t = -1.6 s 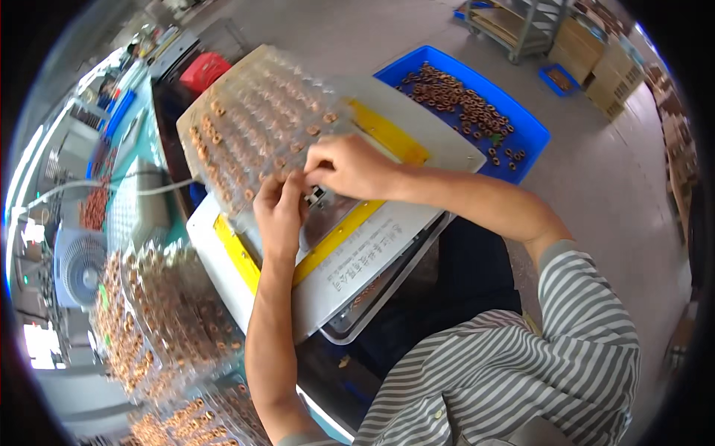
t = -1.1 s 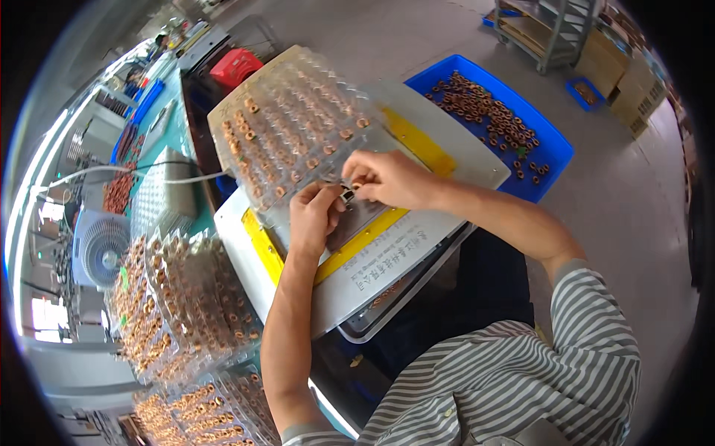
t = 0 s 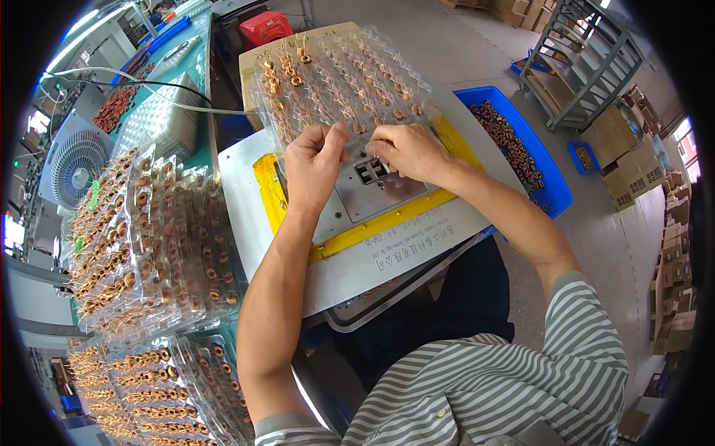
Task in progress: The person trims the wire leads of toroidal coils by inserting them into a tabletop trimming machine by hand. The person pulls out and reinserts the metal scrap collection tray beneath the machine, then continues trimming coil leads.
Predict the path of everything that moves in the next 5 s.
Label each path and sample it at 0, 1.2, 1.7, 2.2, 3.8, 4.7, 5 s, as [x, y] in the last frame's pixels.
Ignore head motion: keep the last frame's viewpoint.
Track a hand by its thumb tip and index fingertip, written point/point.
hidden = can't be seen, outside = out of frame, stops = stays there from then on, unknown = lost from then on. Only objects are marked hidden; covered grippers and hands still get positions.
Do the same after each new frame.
copper toroidal coil: [296, 80] [296, 80] [301, 75] [395, 127] hidden [371, 171] [366, 173]
left hand: [340, 126]/[343, 147] [366, 150]/[359, 154] [381, 171]/[367, 177] [334, 119]/[339, 130] [369, 160]/[361, 166] [359, 176]/[359, 176] [352, 177]/[349, 173]
right hand: [369, 145]/[376, 148] [362, 110]/[364, 108] [297, 73]/[306, 73] [385, 114]/[386, 123] [372, 146]/[378, 155] [366, 152]/[367, 157] [368, 169]/[374, 165]

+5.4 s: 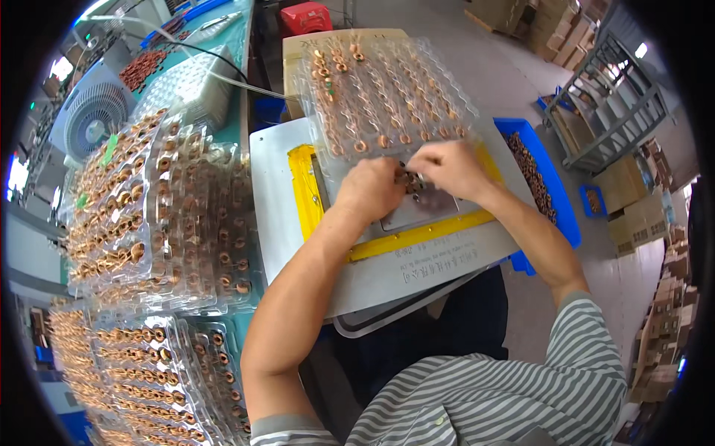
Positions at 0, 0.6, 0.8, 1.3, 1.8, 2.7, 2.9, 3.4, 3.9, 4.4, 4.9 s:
bunch of copper toroidal coils: hidden hidden hidden [390, 159] [384, 155] [373, 148] [374, 146] [380, 149] [385, 152] stops
copper toroidal coil: hidden hidden [423, 68] [434, 166] [445, 164] [444, 163] [435, 170] [432, 170] [430, 170] [435, 168] [409, 181]
left hand: [400, 182]/[396, 176] [436, 140]/[435, 147] [405, 131]/[416, 137] [419, 153]/[422, 151] [427, 160]/[423, 160] [396, 139]/[401, 140] [397, 138]/[403, 143] [415, 141]/[416, 142] [408, 148]/[411, 151] stops
right hand: [410, 162]/[414, 161] [387, 44]/[382, 48] [430, 56]/[420, 56] [430, 147]/[428, 158] [439, 142]/[432, 150] [441, 167]/[442, 155] [433, 173]/[430, 164] [444, 163]/[441, 160] [430, 175]/[427, 165] [433, 174]/[432, 165] [413, 178]/[405, 174]

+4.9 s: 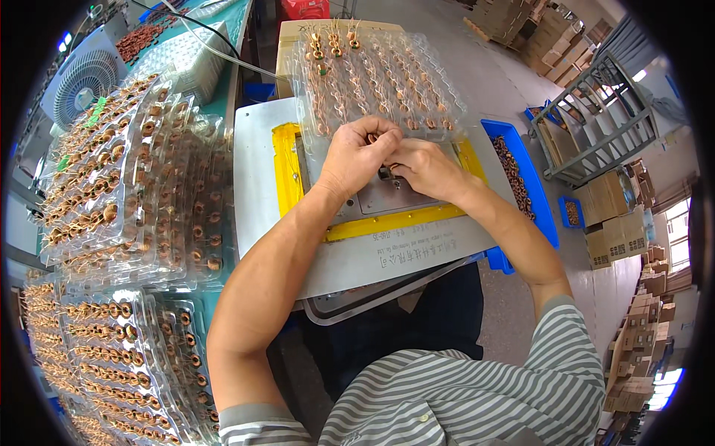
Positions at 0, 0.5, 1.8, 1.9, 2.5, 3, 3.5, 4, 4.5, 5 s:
bunch of copper toroidal coils: [372, 138] [372, 138] [366, 143] [354, 137] [356, 141] [360, 141] [363, 143] [368, 143] [378, 149] [388, 155]
green-core copper toroidal coil: [322, 69] [322, 69] [413, 80] [428, 97] [410, 152] [401, 152] [385, 169] [386, 170] [399, 167] hidden
left hand: [397, 134]/[398, 137] [397, 132]/[396, 137] [364, 112]/[381, 117] [353, 102]/[372, 108] [361, 107]/[373, 112] [367, 107]/[378, 113] [373, 110]/[383, 116] [379, 111]/[385, 123] [393, 172]/[385, 170] [407, 153]/[405, 157]
right hand: [395, 167]/[388, 163] [391, 170]/[384, 164] [408, 69]/[408, 74] [424, 91]/[426, 95] [405, 162]/[403, 150] [396, 159]/[395, 148] [390, 171]/[386, 164] [390, 170]/[386, 163] [383, 52]/[384, 49] [352, 43]/[365, 44]

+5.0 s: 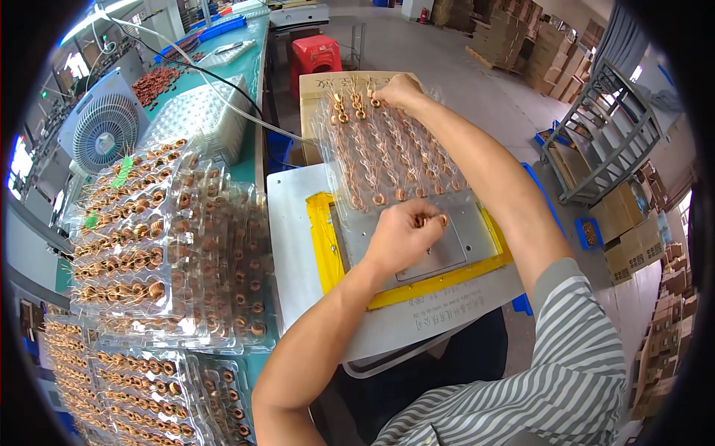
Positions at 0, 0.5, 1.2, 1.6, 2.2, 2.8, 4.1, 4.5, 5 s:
bunch of copper toroidal coils: [420, 221] [407, 222] [399, 208] [405, 216] [403, 214] [401, 205] [407, 212] [402, 203] [416, 211]
copper toroidal coil: [375, 103] [393, 94] [460, 212] [465, 229] [461, 223] [435, 221] [422, 240] [420, 236] [429, 237]
left hand: [438, 219]/[435, 222] [420, 184]/[420, 196] [429, 205]/[427, 200] [430, 216]/[427, 220] [427, 213]/[420, 212] [422, 204]/[416, 202] [429, 211]/[424, 211] [430, 204]/[426, 204] [419, 236]/[417, 232]
right hand: [373, 98]/[386, 98] [385, 86]/[392, 88] [449, 217]/[448, 209] [454, 233]/[453, 226] [451, 223]/[450, 218] [434, 222]/[430, 217] [427, 226]/[414, 224] [426, 228]/[412, 222] [397, 103]/[396, 103]

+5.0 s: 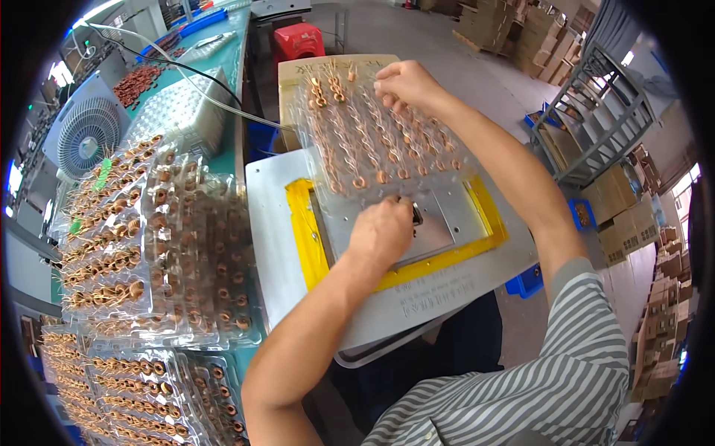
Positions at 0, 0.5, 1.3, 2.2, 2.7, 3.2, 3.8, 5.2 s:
bunch of copper toroidal coils: [400, 191] [414, 199] [377, 184] [385, 191] [386, 189] [377, 183] [377, 184] hidden
copper toroidal coil: [351, 76] [362, 75] [421, 183] [441, 198] [443, 194] [413, 193] [397, 214] hidden
left hand: [405, 217]/[402, 213] [430, 204]/[430, 200] [411, 172]/[407, 176] [416, 184]/[411, 191] [415, 187]/[405, 188] [404, 177]/[397, 180] [406, 178]/[400, 181] [407, 191]/[405, 192]
right hand: [377, 83]/[376, 83] [360, 69]/[366, 73] [429, 181]/[419, 175] [443, 194]/[436, 190] [443, 194]/[439, 191] [418, 195]/[415, 191] [411, 210]/[401, 210] [360, 97]/[356, 93]

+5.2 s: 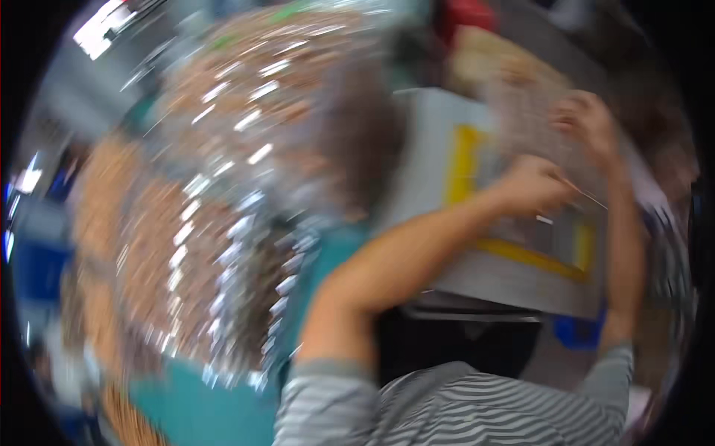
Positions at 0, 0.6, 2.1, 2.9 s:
copper toroidal coil: hidden [574, 214] [566, 214] [551, 221]
left hand: [567, 199]/[562, 200] [576, 156]/[578, 165] [583, 171]/[583, 186] [579, 178]/[581, 190]
right hand: [569, 102]/[565, 97] [576, 218]/[580, 211] [568, 215]/[569, 208] [554, 218]/[552, 210]

